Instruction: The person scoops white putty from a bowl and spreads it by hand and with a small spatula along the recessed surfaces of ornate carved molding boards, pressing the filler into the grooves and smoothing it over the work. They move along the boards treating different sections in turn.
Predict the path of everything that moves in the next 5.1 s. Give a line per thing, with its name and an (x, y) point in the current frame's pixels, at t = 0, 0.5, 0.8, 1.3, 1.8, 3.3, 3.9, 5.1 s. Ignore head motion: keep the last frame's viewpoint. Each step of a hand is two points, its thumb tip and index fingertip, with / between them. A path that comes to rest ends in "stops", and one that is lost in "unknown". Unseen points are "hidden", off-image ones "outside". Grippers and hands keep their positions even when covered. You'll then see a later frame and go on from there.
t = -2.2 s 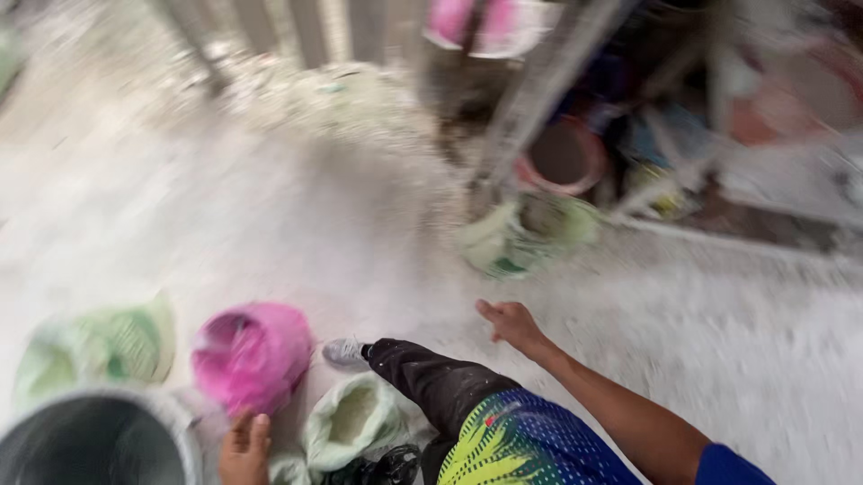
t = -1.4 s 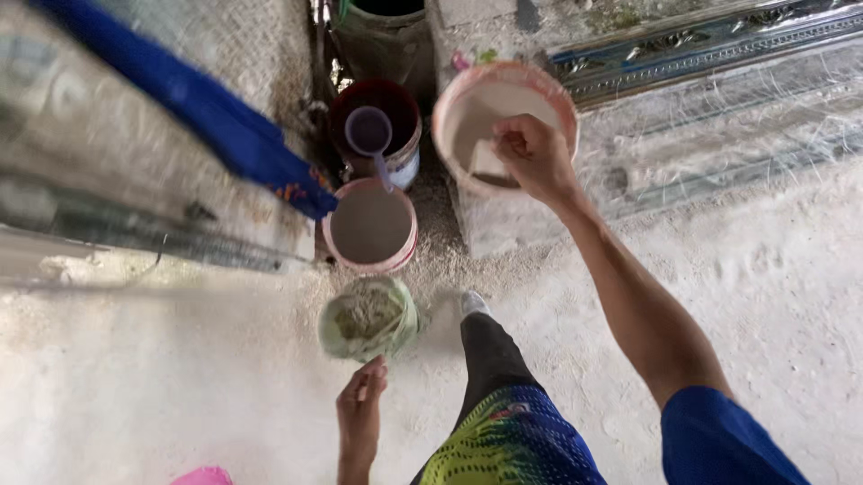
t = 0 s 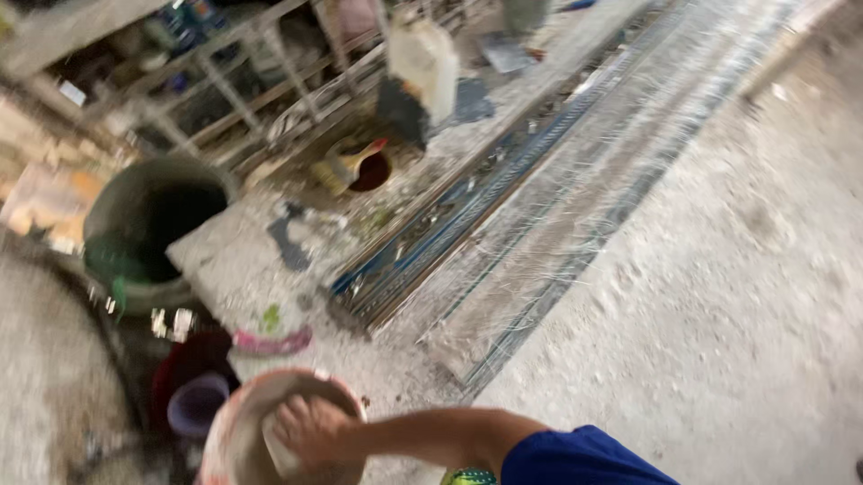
small white plastic scoop: (279, 445) (333, 392) (338, 382) (319, 420) (428, 308) (646, 90) (732, 22) (481, 209)
left hand: (230, 431)/(213, 433) outside outside outside outside (665, 247)/(635, 268) (712, 163)/(682, 183) (652, 299)/(634, 326)
right hand: (292, 446)/(279, 424) (342, 401)/(322, 363) (362, 385)/(331, 347) (333, 396)/(312, 397) (426, 301)/(418, 281) (640, 100)/(639, 72) (724, 41)/(724, 20) (475, 225)/(455, 196)

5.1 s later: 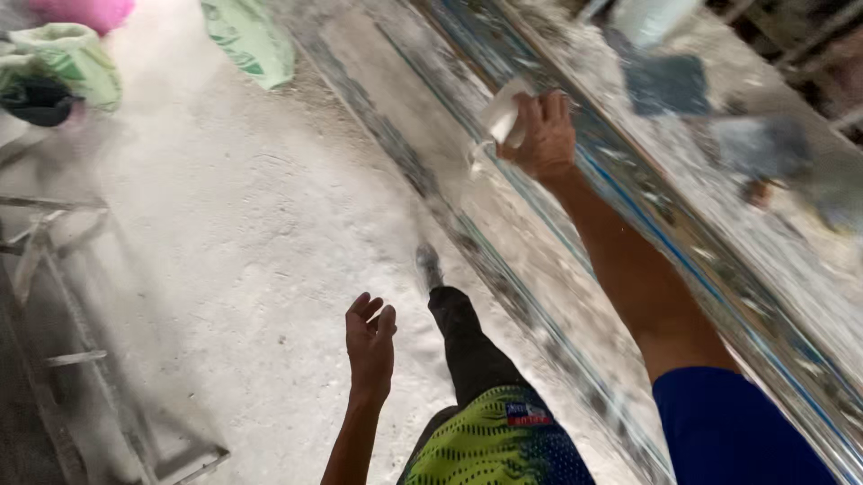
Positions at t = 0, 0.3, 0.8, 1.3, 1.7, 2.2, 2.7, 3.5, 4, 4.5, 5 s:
small white plastic scoop: (507, 115) outside outside (400, 56) (430, 8) outside outside outside stops
left hand: (388, 310)/(369, 294) (331, 235)/(314, 230) (302, 177)/(295, 178) (298, 149)/(298, 150) (291, 119)/(287, 117) (265, 90)/(265, 91) (246, 84)/(250, 88) (283, 151)/(284, 156) (281, 183)/(279, 185) (360, 294)/(355, 288) (506, 421)/(498, 405)
right hand: (501, 137)/(527, 90) (425, 61)/(431, 6) (418, 64)/(445, 10) (424, 99)/(443, 48) (435, 53)/(454, 10) outside outside (401, 183)/(400, 146) (371, 145)/(366, 117) (456, 252)/(449, 220) (564, 418)/(553, 372)

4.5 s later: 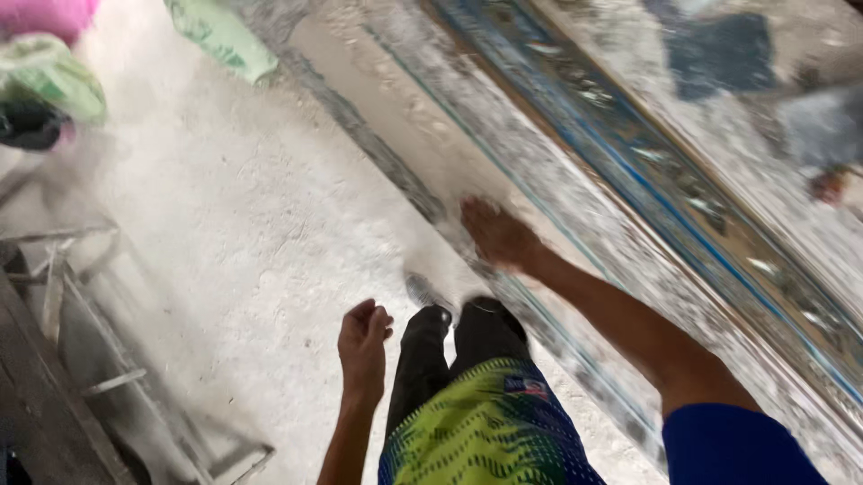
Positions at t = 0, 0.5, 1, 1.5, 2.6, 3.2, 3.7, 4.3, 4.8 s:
left hand: (380, 310)/(375, 301) (541, 429)/(532, 410) outside outside outside/(636, 468) (524, 358)/(521, 342) (418, 211)/(419, 199) (297, 97)/(305, 94) (208, 45)/(221, 50)
right hand: (475, 248)/(465, 214) (600, 410)/(585, 365) outside outside outside outside (661, 362)/(676, 411) (517, 206)/(533, 253) (368, 85)/(406, 108)

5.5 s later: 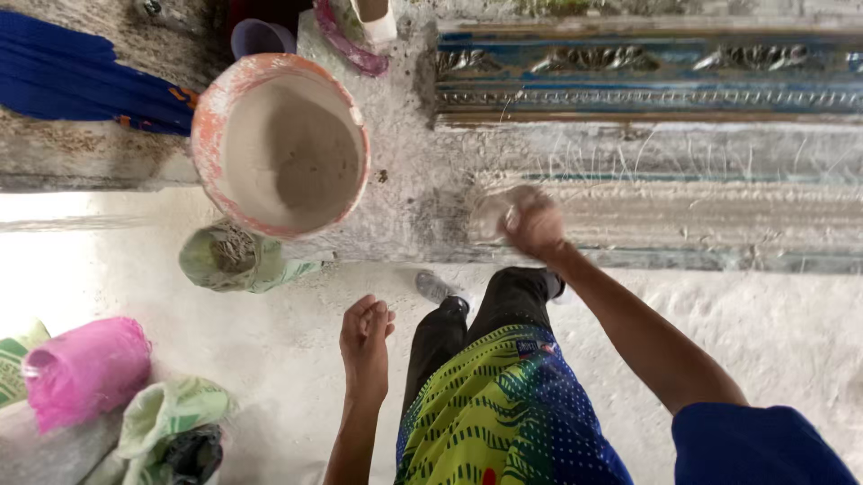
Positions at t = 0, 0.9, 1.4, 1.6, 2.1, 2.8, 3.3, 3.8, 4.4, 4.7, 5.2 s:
plaster-crusted spatula: hidden hidden hidden outside outside (508, 235) (568, 282) (552, 275) (539, 270) (511, 258) (523, 264)
left hand: (380, 308)/(376, 299) (447, 285)/(439, 278) (421, 285)/(412, 273) (432, 275)/(426, 264) (417, 295)/(409, 289) (452, 266)/(455, 269) (489, 255)/(482, 249) (471, 258)/(465, 246) (446, 238)/(442, 233) (439, 240)/(442, 231) (439, 250)/(446, 242)
right hand: (500, 208)/(502, 192) (593, 175)/(595, 183) (527, 194)/(536, 203) (524, 168)/(535, 179) (483, 2)/outside (498, 247)/(485, 249) (560, 270)/(551, 262) (532, 262)/(526, 258) (518, 257)/(515, 253) (484, 242)/(487, 243) (505, 240)/(507, 250)

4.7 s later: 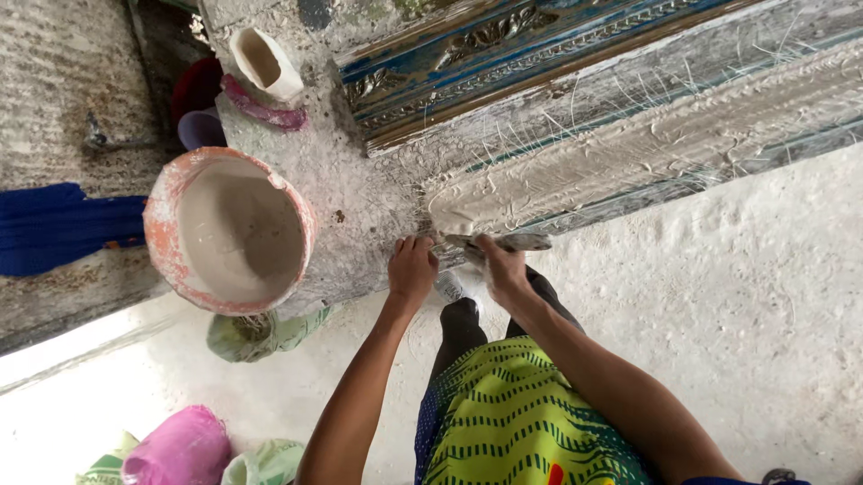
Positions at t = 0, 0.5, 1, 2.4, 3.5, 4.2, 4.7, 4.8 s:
plaster-crusted spatula: (502, 244) (514, 246) (524, 235) outside outside outside outside outside
left hand: (434, 248)/(434, 238) (437, 257)/(442, 247) (441, 271)/(451, 245) (754, 128)/(797, 87) outside outside outside outside
right hand: (476, 235)/(480, 234) (496, 226)/(501, 235) (501, 225)/(504, 235) (856, 91)/(846, 102) outside outside outside outside

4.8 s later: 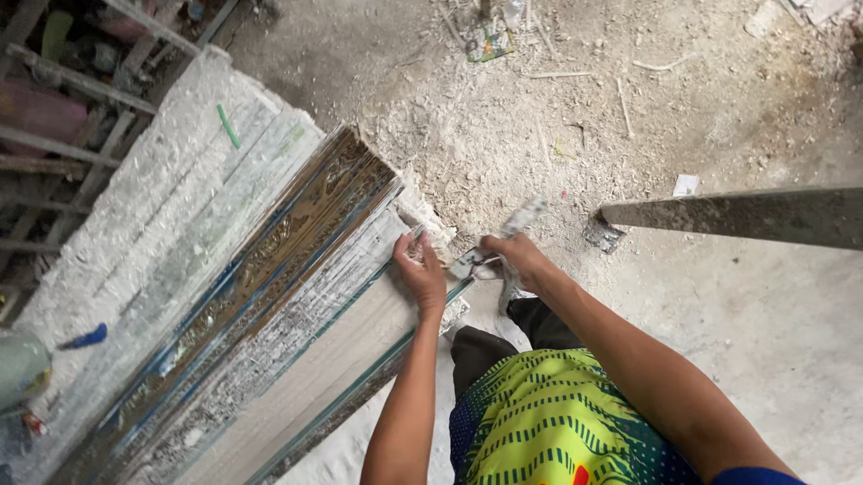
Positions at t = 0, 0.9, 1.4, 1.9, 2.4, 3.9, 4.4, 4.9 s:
plaster-crusted spatula: (502, 236) (564, 243) (575, 242) (464, 186) (429, 226) (222, 392) (172, 442) outside
left hand: (426, 231)/(403, 224) (491, 263)/(456, 239) (518, 283)/(483, 255) (465, 255)/(432, 235) (528, 243)/(494, 221) (287, 413)/(265, 402) (220, 467)/(198, 456) outside
right hand: (481, 241)/(479, 248) (549, 239)/(545, 244) (564, 236)/(559, 242) (461, 212)/(459, 209) (447, 242)/(449, 230) (238, 413)/(243, 399) (186, 462)/(194, 441) outside

